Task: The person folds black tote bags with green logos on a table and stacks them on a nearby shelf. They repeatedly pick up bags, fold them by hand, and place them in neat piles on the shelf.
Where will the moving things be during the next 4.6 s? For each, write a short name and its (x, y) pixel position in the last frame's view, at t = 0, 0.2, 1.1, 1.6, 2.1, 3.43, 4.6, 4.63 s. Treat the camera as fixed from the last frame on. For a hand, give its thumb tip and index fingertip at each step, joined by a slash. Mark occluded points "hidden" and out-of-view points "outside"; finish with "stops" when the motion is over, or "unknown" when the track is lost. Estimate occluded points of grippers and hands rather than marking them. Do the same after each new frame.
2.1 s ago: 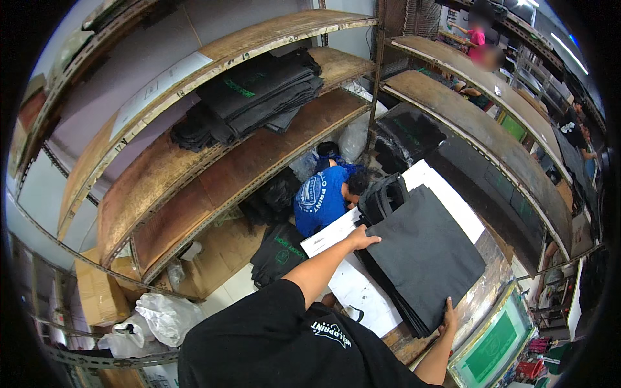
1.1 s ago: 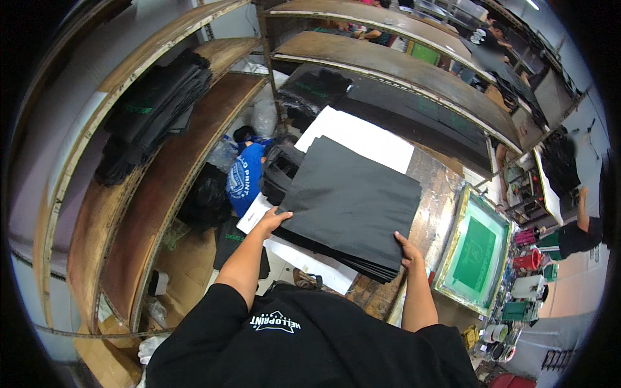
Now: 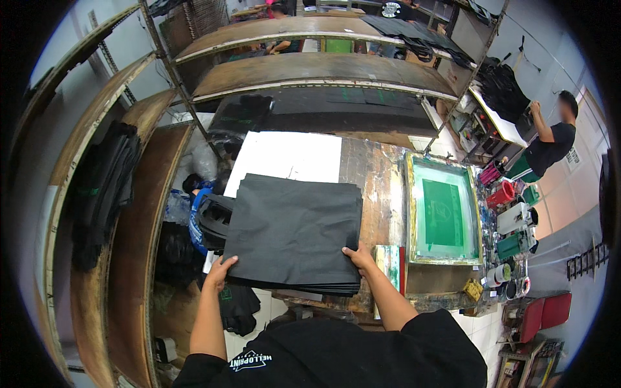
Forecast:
stack of black tote bags, plain side up: (291, 233) (289, 232) (293, 233) (288, 208) (275, 212) (244, 267) (294, 216) (291, 216)
single black tote bag: hidden hidden hidden hidden (323, 156) (213, 216) (392, 202) (394, 195)
left hand: (233, 256)/(233, 255) (222, 238)/(235, 249) (242, 247)/(240, 255) (242, 234)/(235, 235) (244, 259)/(235, 251) (241, 245)/(251, 239) (242, 237)/(239, 237) (243, 237)/(239, 239)
right hand: (343, 249)/(348, 241) (342, 249)/(347, 241) (340, 238)/(343, 238) (338, 222)/(345, 213) (343, 244)/(350, 231) (238, 232)/(223, 223) (419, 159)/(423, 164) (426, 151)/(431, 156)

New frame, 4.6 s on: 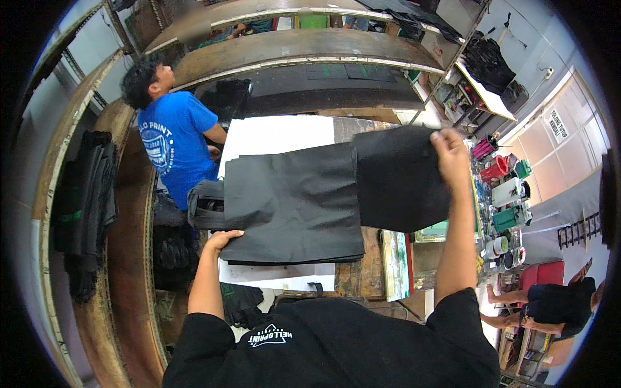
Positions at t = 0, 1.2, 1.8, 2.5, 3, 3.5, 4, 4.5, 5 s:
stack of black tote bags, plain side up: (289, 206) (293, 250) (284, 214) stops
single black tote bag: (400, 178) (312, 197) (297, 208) hidden hidden hidden hidden hidden hidden
left hand: (242, 235)/(238, 235) (242, 235)/(242, 237) (238, 237)/(235, 242) (229, 222)/(238, 231) (239, 237)/(229, 239) (239, 237)/(227, 239) (241, 237)/(231, 238) (238, 239)/(226, 241) (242, 241)/(235, 242)
right hand: (436, 135)/(439, 140) (376, 160)/(377, 155) (356, 187)/(362, 187) (352, 191)/(362, 189) (341, 194)/(356, 187) (335, 203)/(362, 189) (333, 203)/(355, 188) (387, 128)/(391, 106) (385, 120)/(385, 98)

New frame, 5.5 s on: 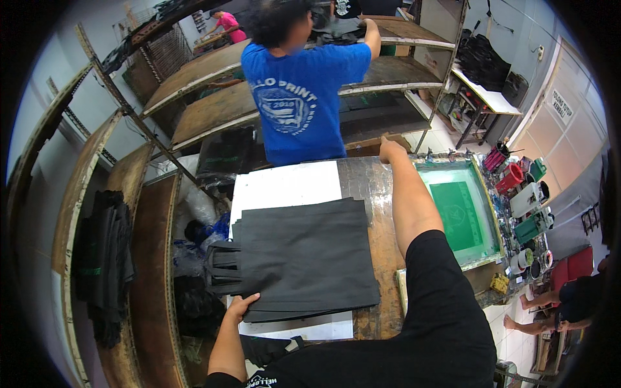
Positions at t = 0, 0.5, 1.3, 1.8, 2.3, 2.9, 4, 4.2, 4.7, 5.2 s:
stack of black tote bags, plain side up: (301, 261) (302, 262) (304, 262) (303, 259) (305, 259) (307, 254) (317, 241) (317, 242) (299, 260) (299, 260)
left hand: (259, 295)/(252, 297) (259, 296)/(253, 296) (263, 295)/(253, 293) (262, 296)/(252, 291) (263, 298)/(258, 296) (268, 292)/(255, 288) outside outside outside outside
right hand: (387, 157)/(385, 136) (381, 148)/(378, 129) (354, 252)/(373, 233) (354, 245)/(370, 234) (354, 247)/(361, 240) (360, 247)/(363, 231) (362, 239)/(381, 229) (348, 237)/(372, 221) (256, 346)/(247, 339) (315, 361)/(319, 351)

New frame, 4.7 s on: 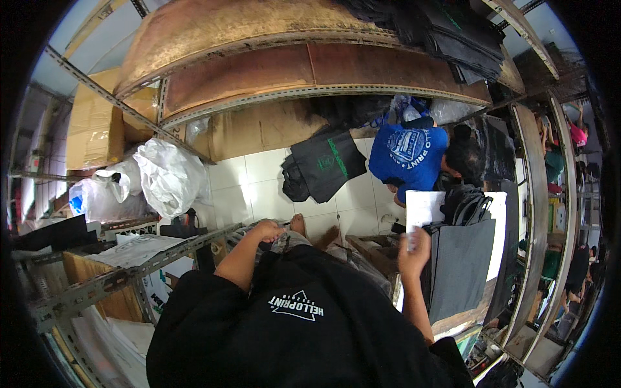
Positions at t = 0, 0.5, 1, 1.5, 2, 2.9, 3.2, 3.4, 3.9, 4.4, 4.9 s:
bunch of black tote bags with green logos: (323, 166) (323, 166) (323, 166) (323, 166) (323, 163) (328, 148) (335, 176) (311, 183) (467, 164) (496, 285) (505, 323)
left hand: (286, 229)/(277, 238) (284, 251)/(274, 251) (292, 270)/(280, 269) (291, 237)/(282, 238) (270, 233)/(264, 232) (304, 211)/(300, 201) (297, 171)/(303, 147) (315, 175)/(309, 156) (528, 277)/(556, 197) (527, 306)/(534, 283) (538, 310)/(543, 296)
right hand: (407, 237)/(416, 228) (340, 261)/(347, 261) (330, 257)/(332, 255) (328, 191)/(342, 198) (321, 188)/(332, 198) (321, 180)/(321, 174) (309, 168)/(309, 169) (337, 166)/(339, 161) (447, 250)/(445, 232) (464, 307)/(457, 282) (467, 335)/(466, 325)

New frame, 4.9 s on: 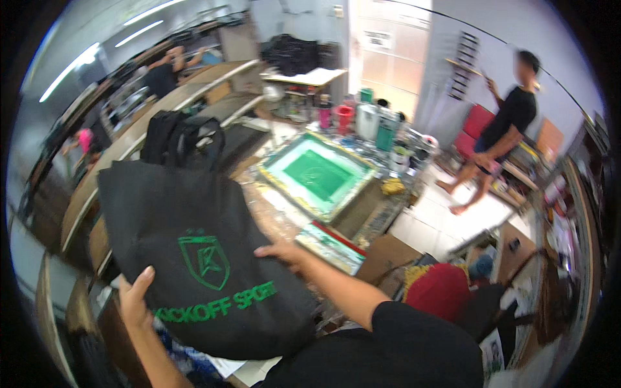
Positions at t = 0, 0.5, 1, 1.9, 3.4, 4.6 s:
bunch of black tote bags with green logos: (202, 254) (248, 285) (247, 282) (217, 236) (240, 278) (235, 280)
left hand: (149, 272)/(142, 253) (224, 301)/(214, 297) (220, 294)/(205, 300) (189, 271)/(179, 270) (219, 308)/(210, 307) (285, 296)/(275, 287)
right hand: (256, 250)/(256, 238) (283, 262)/(283, 245) (269, 257)/(276, 252) (260, 216)/(261, 205) (289, 263)/(288, 251) (302, 290)/(285, 281)

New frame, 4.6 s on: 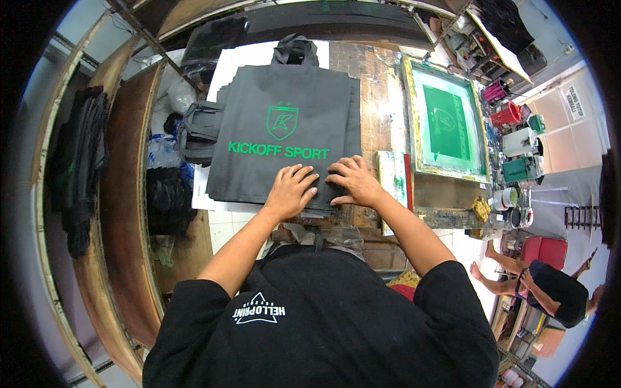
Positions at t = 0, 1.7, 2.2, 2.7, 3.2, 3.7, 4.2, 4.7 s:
left hand: (315, 192)/(316, 175) (290, 166)/(286, 172) (294, 176)/(287, 172) (295, 179)/(286, 172) (292, 177)/(286, 170) (291, 174)/(285, 172) (288, 169)/(282, 176) (294, 181)/(289, 173)
right hand: (335, 201)/(330, 178) (329, 194)/(328, 174) (318, 163)/(326, 153) (323, 177)/(329, 172) (322, 161)/(326, 158) (323, 174)/(331, 171) (328, 191)/(330, 173) (317, 161)/(326, 162)

